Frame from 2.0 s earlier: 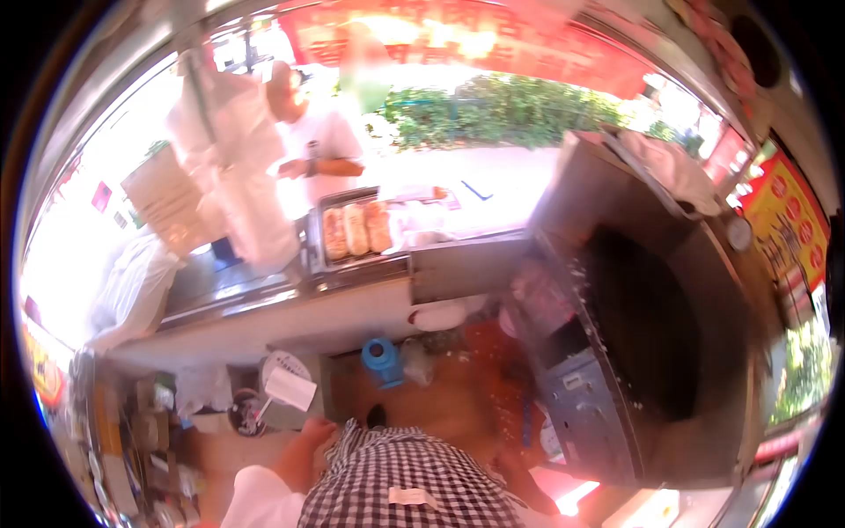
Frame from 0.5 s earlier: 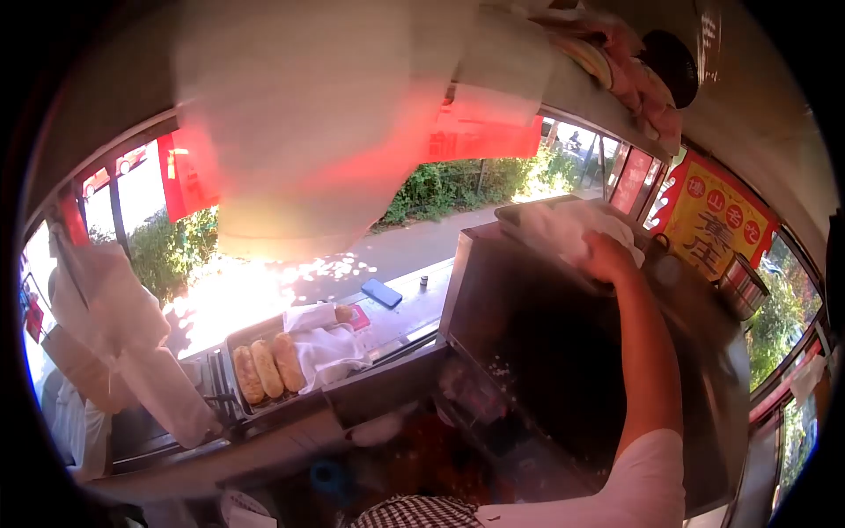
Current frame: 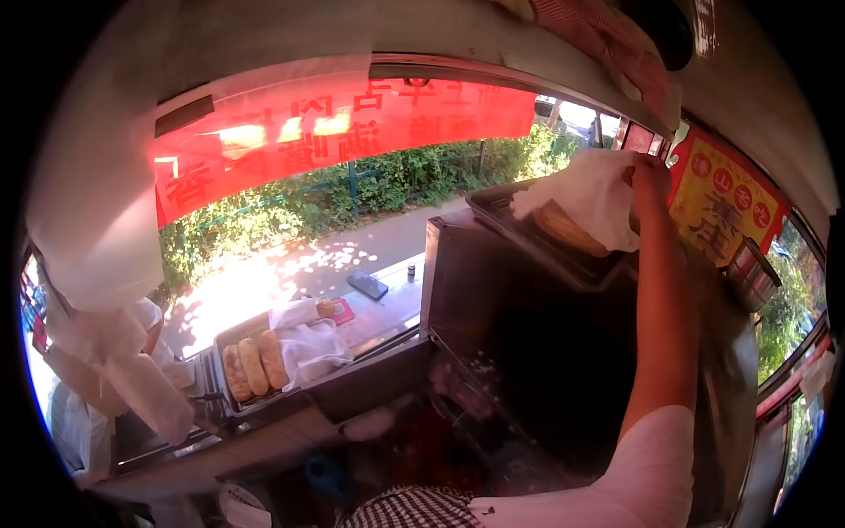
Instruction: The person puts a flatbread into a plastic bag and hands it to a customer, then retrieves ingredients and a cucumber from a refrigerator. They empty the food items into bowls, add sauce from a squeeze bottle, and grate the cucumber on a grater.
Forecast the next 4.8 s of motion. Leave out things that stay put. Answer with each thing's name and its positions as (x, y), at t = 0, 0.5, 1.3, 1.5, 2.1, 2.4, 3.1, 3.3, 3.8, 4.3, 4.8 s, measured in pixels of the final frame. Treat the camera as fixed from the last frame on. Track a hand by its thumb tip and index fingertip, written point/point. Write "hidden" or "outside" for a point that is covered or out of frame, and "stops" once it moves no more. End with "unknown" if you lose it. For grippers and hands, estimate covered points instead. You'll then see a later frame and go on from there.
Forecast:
white cloth cover: (589, 193) (599, 216) stops
thin clear plastic bag: hidden hidden hidden hidden (141, 402) (149, 410) (157, 419) (164, 417) (154, 404) (288, 429) (315, 434)
bundle of white plastic bags: (125, 363) (125, 363) (125, 363) (125, 363) (116, 353) (114, 358) (109, 365) (106, 361) (106, 351) (115, 353) (115, 353)
left hand: (320, 525)/outside (316, 524)/(314, 526) (216, 499)/(217, 499) (159, 456)/(152, 453) (153, 423)/(149, 423) (177, 437)/(176, 436) (189, 455)/(189, 459) (193, 457)/(193, 462) (199, 446)/(199, 446) (319, 485)/(318, 477) (318, 487)/(314, 488)
right hand: (637, 156)/(634, 155) (595, 207)/(608, 199) (330, 354)/(333, 345) (288, 397)/(290, 391) (290, 441)/(293, 434) (288, 443)/(292, 436) (255, 444)/(259, 435) (253, 444)/(258, 434) (346, 412)/(349, 403) (308, 441)/(315, 437) (315, 432)/(317, 418)

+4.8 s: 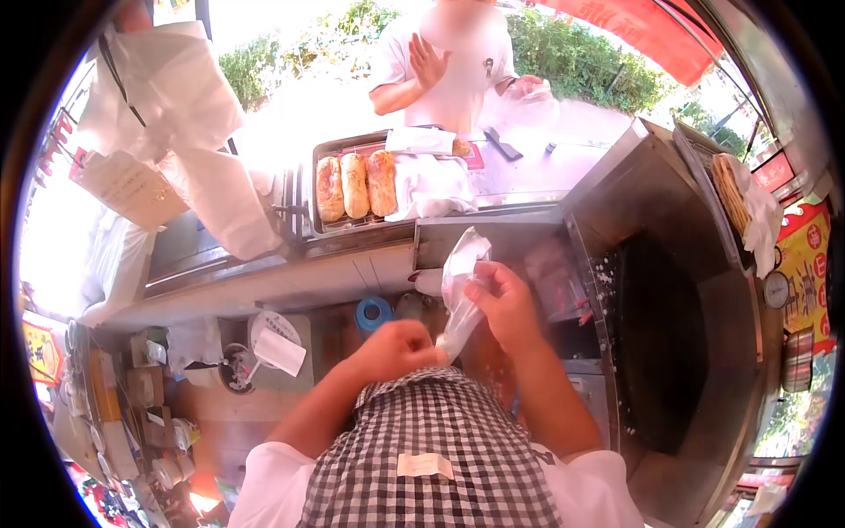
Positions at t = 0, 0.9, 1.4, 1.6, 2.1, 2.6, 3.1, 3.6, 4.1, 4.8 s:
thin clear plastic bag: (462, 288) (475, 298) (468, 308) (497, 278) (535, 298) (571, 302) (758, 330) (775, 223) (760, 208) (768, 213)
left hand: (439, 355)/(427, 353) (450, 278)/(448, 283) (481, 266)/(478, 277) (447, 218)/(460, 235) (540, 300)/(536, 278) (496, 199)/(520, 210) (637, 355)/(632, 358) (570, 316)/(559, 316) (456, 322)/(450, 324) (422, 333)/(424, 330)
right hand: (470, 287)/(472, 269) (517, 291)/(536, 266) (483, 293)/(490, 290) (547, 282)/(547, 287) (543, 294)/(557, 273) (658, 354)/(647, 351) (766, 329)/(756, 283) (754, 199)/(760, 187) (749, 200)/(751, 201) (757, 205)/(760, 207)

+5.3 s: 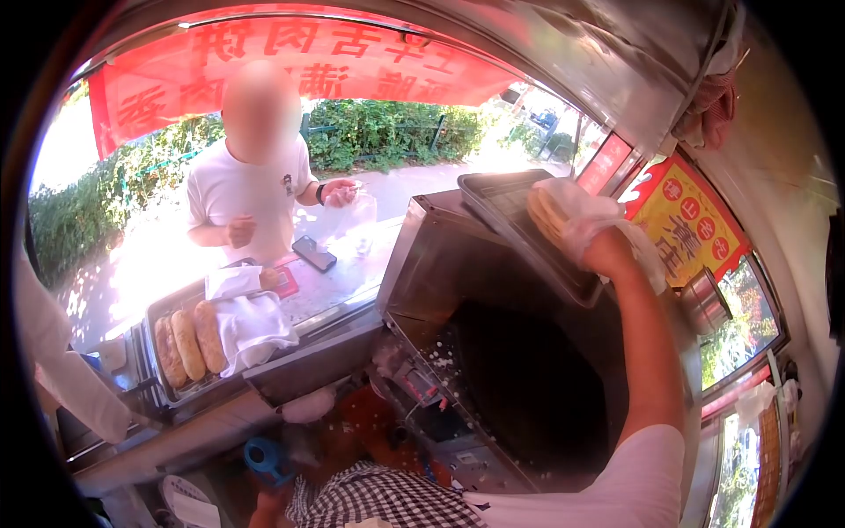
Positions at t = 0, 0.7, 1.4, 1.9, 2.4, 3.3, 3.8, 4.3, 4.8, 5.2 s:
round flatbread stack: (560, 219) (565, 218) (566, 218) (569, 215) (588, 195) (563, 259) (563, 256) (569, 254) (565, 259) (562, 259)
thin clear plastic bag: (590, 224) (605, 222) (612, 232) (615, 220) (644, 184) (630, 298) (629, 292) (634, 284) (628, 297) (627, 296)
right hand: (578, 241)/(580, 233) (596, 222)/(601, 216) (598, 237)/(604, 226) (603, 221)/(606, 216) (632, 179)/(633, 171) (604, 307)/(613, 279) (608, 297)/(617, 274) (616, 285)/(626, 262) (607, 304)/(618, 278) (605, 304)/(616, 277)

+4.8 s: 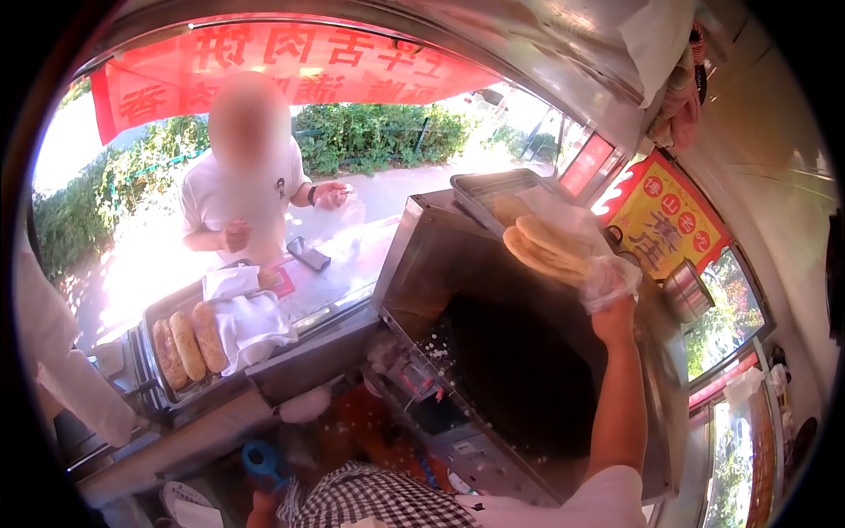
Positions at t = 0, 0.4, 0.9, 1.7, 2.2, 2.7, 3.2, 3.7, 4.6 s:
round flatbread stack: (551, 249) (548, 249) (557, 241) (446, 270) (339, 306) (232, 358) (208, 370) (180, 366) (181, 314)
thin clear plastic bag: (609, 281) (608, 280) (614, 261) (561, 304) (292, 411) (186, 423) (187, 426) (178, 385) (178, 329)
left hand: (283, 489)/(274, 480) (284, 488)/(277, 481) (278, 481)/(276, 478) (344, 390)/(355, 388) (285, 398)/(298, 393) (198, 381)/(211, 369) (187, 400)/(198, 394) (156, 374)/(163, 374) (159, 347)/(162, 346)
right hand: (590, 288)/(600, 265) (588, 288)/(597, 264) (601, 264)/(603, 247) (549, 264)/(545, 229) (422, 293)/(410, 266) (295, 324)/(300, 297) (270, 341)/(268, 320) (237, 347)/(232, 323) (225, 308)/(222, 290)

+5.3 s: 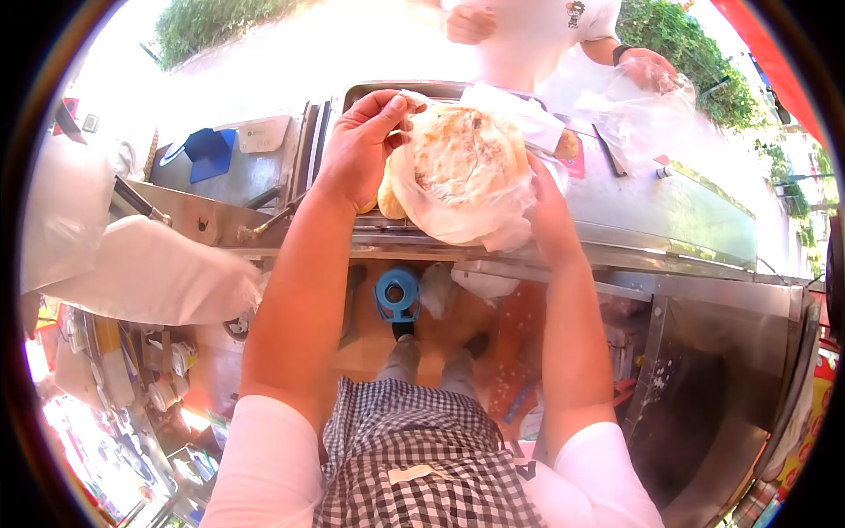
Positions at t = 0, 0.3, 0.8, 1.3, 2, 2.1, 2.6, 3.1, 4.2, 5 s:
round flatbread stack: (462, 166) (475, 184) (489, 189) (546, 262) (546, 262) (546, 262) hidden hidden hidden hidden
thin clear plastic bag: (465, 198) (493, 196) (497, 198) (562, 269) (562, 269) (562, 269) hidden hidden hidden hidden
translucent plastic carrier bag: (638, 114) (638, 114) (638, 114) (638, 114) (638, 114) (638, 114) (638, 114) (638, 114) (381, 290) (300, 433)
left hand: (398, 101)/(409, 102) (397, 81)/(413, 83) (411, 89)/(413, 87) (407, 304)/(406, 289) (428, 452)/(430, 437) (433, 463)/(436, 449) (424, 478)/(432, 469) (392, 508)/(402, 497) (175, 476)/(180, 479) outside
right hand: (516, 183)/(520, 154) (589, 140)/(546, 149) (588, 139)/(577, 134) (556, 332)/(556, 317) (513, 474)/(511, 463) (510, 489)/(509, 479) outside outside outside outside

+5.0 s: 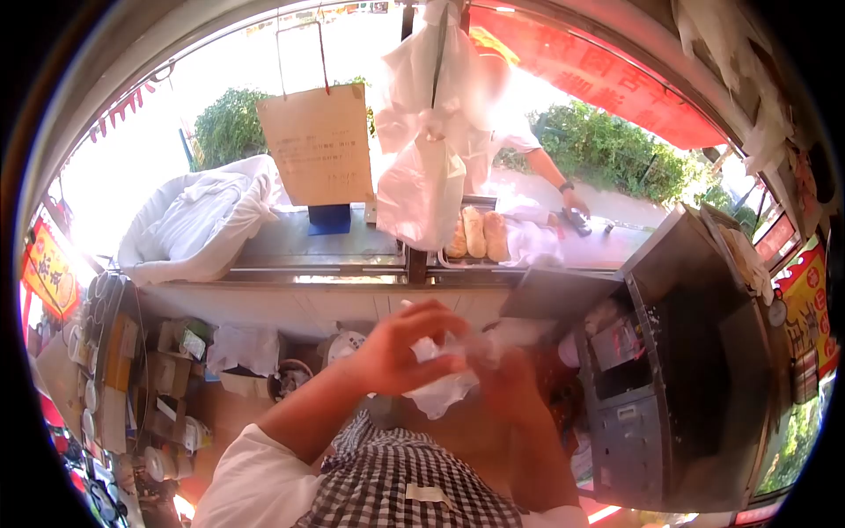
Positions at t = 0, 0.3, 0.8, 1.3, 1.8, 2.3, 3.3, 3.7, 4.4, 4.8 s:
translucent plastic carrier bag: (446, 370) (483, 394) (507, 351) (416, 323) (458, 270) (523, 221) (510, 153) (504, 143) (449, 168) (443, 177)
bundle of white plastic bags: (425, 132) (425, 132) (425, 132) (425, 132) (425, 132) (425, 132) (433, 130) (437, 122) (427, 125) (411, 144)
left hand: (458, 362)/(467, 330) (457, 344)/(457, 312) (472, 298)/(473, 305) (424, 269)/(433, 269) (417, 193)/(433, 202) (441, 139)/(444, 141) (440, 103)/(443, 100) (437, 101)/(449, 96) (400, 149)/(397, 137) (364, 273)/(354, 254)
right hand: (470, 363)/(468, 341) (520, 378)/(517, 364) (614, 366)/(620, 345) (421, 316)/(433, 295) (460, 270)/(453, 252) (531, 212)/(524, 204) (522, 145)/(516, 142) (503, 128)/(501, 132) (455, 136)/(456, 117) (491, 174)/(499, 150)

